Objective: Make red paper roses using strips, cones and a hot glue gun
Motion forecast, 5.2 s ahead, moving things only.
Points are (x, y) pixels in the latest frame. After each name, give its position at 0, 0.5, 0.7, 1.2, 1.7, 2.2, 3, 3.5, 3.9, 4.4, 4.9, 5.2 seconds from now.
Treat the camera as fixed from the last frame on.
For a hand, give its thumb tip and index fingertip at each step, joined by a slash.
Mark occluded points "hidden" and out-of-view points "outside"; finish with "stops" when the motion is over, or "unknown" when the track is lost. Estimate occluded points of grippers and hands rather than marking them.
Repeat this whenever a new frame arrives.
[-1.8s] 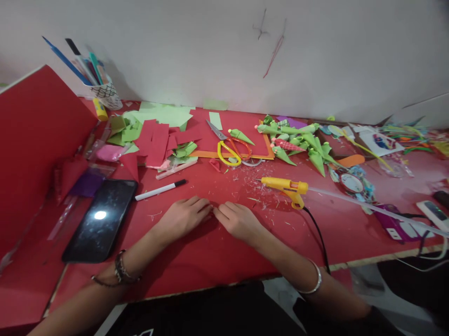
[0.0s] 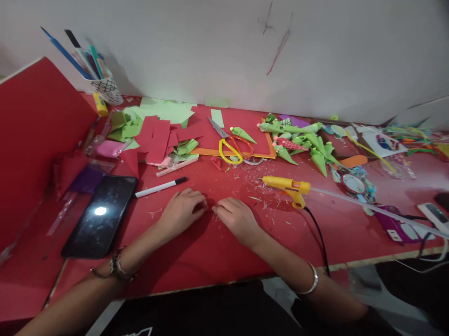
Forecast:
red paper spiral rose: (210, 205) (208, 201) (207, 202) (206, 203) (204, 202) (206, 201) (205, 211) (212, 212) (205, 214) (211, 202) (211, 220) (211, 229)
left hand: (204, 208)/(203, 211) (206, 206)/(207, 202) (207, 204)/(208, 201) (205, 196)/(205, 223) (211, 208)/(210, 219) (207, 204)/(209, 215) (208, 216)/(206, 230) (201, 212)/(200, 219) (206, 220)/(192, 238) (200, 203)/(199, 211) (204, 215)/(201, 217) (204, 222)/(201, 221)
right hand: (216, 212)/(216, 214) (215, 210)/(214, 210) (216, 209)/(214, 208) (220, 209)/(211, 203) (219, 213)/(212, 206) (213, 208)/(219, 207) (213, 217)/(216, 216) (212, 215)/(217, 227) (214, 218)/(213, 219) (214, 208)/(217, 213) (215, 221)/(221, 232) (212, 231)/(223, 243)

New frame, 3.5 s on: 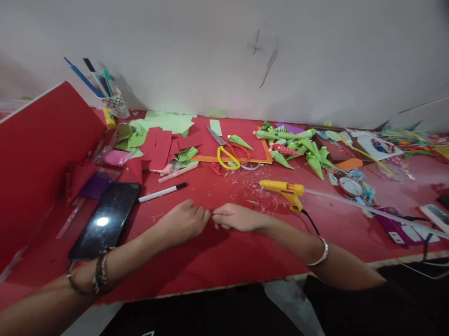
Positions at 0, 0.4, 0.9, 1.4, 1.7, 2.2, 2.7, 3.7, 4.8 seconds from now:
red paper spiral rose: (211, 215) (205, 217) (211, 205) (211, 222) (210, 231) (209, 223) (199, 218) (207, 206) (203, 207)
thin wooden stick: hidden hidden hidden hidden hidden hidden (213, 220) (215, 187) (215, 187)
left hand: (201, 215)/(200, 222) (205, 222)/(192, 240) (200, 206)/(199, 214) (204, 218)/(201, 220) (203, 224)/(201, 223) (198, 212)/(199, 212) (194, 212)/(187, 217) (214, 213)/(215, 210) (208, 213)/(213, 207)
right hand: (211, 217)/(216, 230) (213, 220)/(213, 222) (213, 211)/(216, 216) (213, 223)/(220, 233) (211, 233)/(222, 243) (212, 231)/(215, 242) (222, 224)/(222, 231) (212, 208)/(207, 202) (210, 211)/(206, 212)

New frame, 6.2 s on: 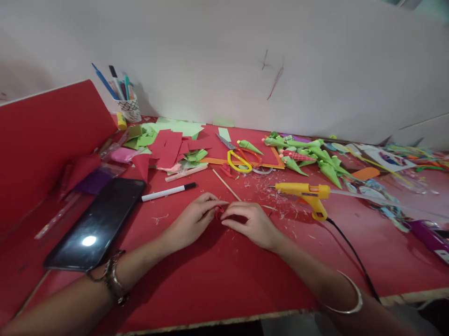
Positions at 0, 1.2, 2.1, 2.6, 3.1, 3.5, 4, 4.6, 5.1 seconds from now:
red paper spiral rose: (220, 212) (222, 206) (220, 211) (220, 211) (220, 207) (215, 211) (215, 201) (212, 205) (216, 209)
small red paper cone: (227, 171) (227, 171) (227, 171) (225, 181) (223, 198) (215, 205) hidden hidden hidden
left hand: (217, 208)/(231, 206) (218, 210)/(224, 192) (206, 192)/(209, 188) (203, 191)/(207, 186) (218, 213)/(219, 189) (218, 214)/(222, 192) (218, 211)/(215, 179) (207, 201)/(219, 206) (209, 205)/(225, 197)
right hand: (223, 222)/(219, 223) (232, 212)/(226, 214) (236, 183)/(234, 176) (225, 164)/(222, 164) (231, 199)/(224, 202) (224, 214)/(217, 212) (225, 209)/(220, 210) (227, 211)/(225, 212) (220, 218)/(219, 216)

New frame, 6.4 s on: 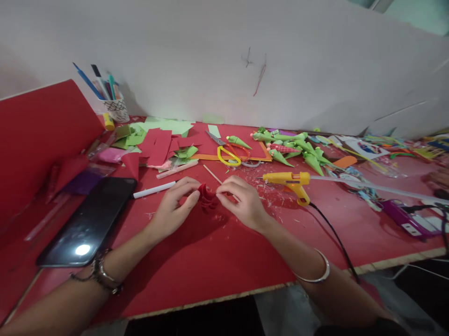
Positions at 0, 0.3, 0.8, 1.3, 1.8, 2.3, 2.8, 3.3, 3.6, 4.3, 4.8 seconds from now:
yellow hot glue gun: (289, 179) (289, 179) (289, 179) (289, 179) (289, 179) (289, 179) (288, 178) (287, 152) (257, 172) (253, 183) (252, 182)
left hand: (200, 192)/(206, 193) (203, 194)/(205, 187) (203, 193)/(201, 180) (206, 198)/(211, 187) (203, 197)/(210, 191) (202, 203)/(211, 194) (202, 204)/(211, 199) (198, 195)/(200, 201) stops
right hand: (219, 194)/(216, 197) (221, 191)/(217, 192) (224, 188)/(220, 190) (221, 185)/(219, 186) (225, 186)/(221, 181) (297, 193)/(306, 195) (290, 189)/(293, 191) (284, 170)/(280, 173) (243, 188)/(254, 192) (248, 192)/(249, 195) (250, 192)/(251, 197)

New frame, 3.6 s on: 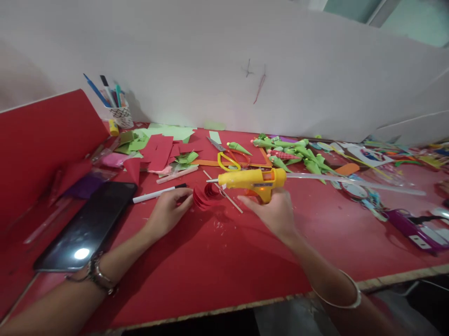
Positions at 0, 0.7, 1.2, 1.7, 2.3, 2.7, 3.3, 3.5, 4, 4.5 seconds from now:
red paper spiral rose: (203, 197) (205, 202) (205, 202) (203, 200) (200, 198) (198, 196) (196, 194) (195, 193) (202, 198) (201, 200)
yellow hot glue gun: (255, 179) (250, 190) (249, 189) (248, 189) (248, 188) (247, 187) (247, 186) (248, 184) (276, 183) (274, 186)
left hand: (196, 196)/(196, 205) (197, 198)/(197, 207) (197, 198)/(197, 207) (195, 196)/(196, 203) (191, 194)/(192, 201) (187, 192)/(190, 202) (185, 192)/(188, 200) (184, 191)/(187, 199) (190, 196)/(193, 199) (188, 198)/(193, 196)
right hand: (241, 195)/(252, 199) (246, 199)/(247, 202) (248, 199)/(249, 204) (249, 200)/(250, 206) (250, 201)/(251, 207) (251, 202)/(253, 208) (252, 201)/(252, 207) (251, 198)/(252, 203) (275, 193)/(277, 193) (286, 210)/(295, 204)

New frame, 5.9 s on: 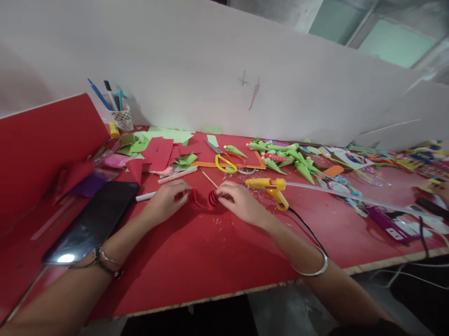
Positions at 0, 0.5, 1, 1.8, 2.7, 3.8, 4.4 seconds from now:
red paper spiral rose: (206, 199) (208, 209) stops
left hand: (188, 192)/(193, 195) (198, 200)/(203, 203) (194, 200)/(199, 202) (200, 202)/(204, 204) (199, 201)/(203, 202) (201, 205)/(203, 199) (203, 205)/(205, 200)
right hand: (220, 197)/(216, 200) (219, 202)/(212, 202) (219, 211)/(217, 211) (215, 211)/(216, 211) (220, 207)/(218, 207) (223, 204)/(218, 202) (215, 212)/(216, 203)

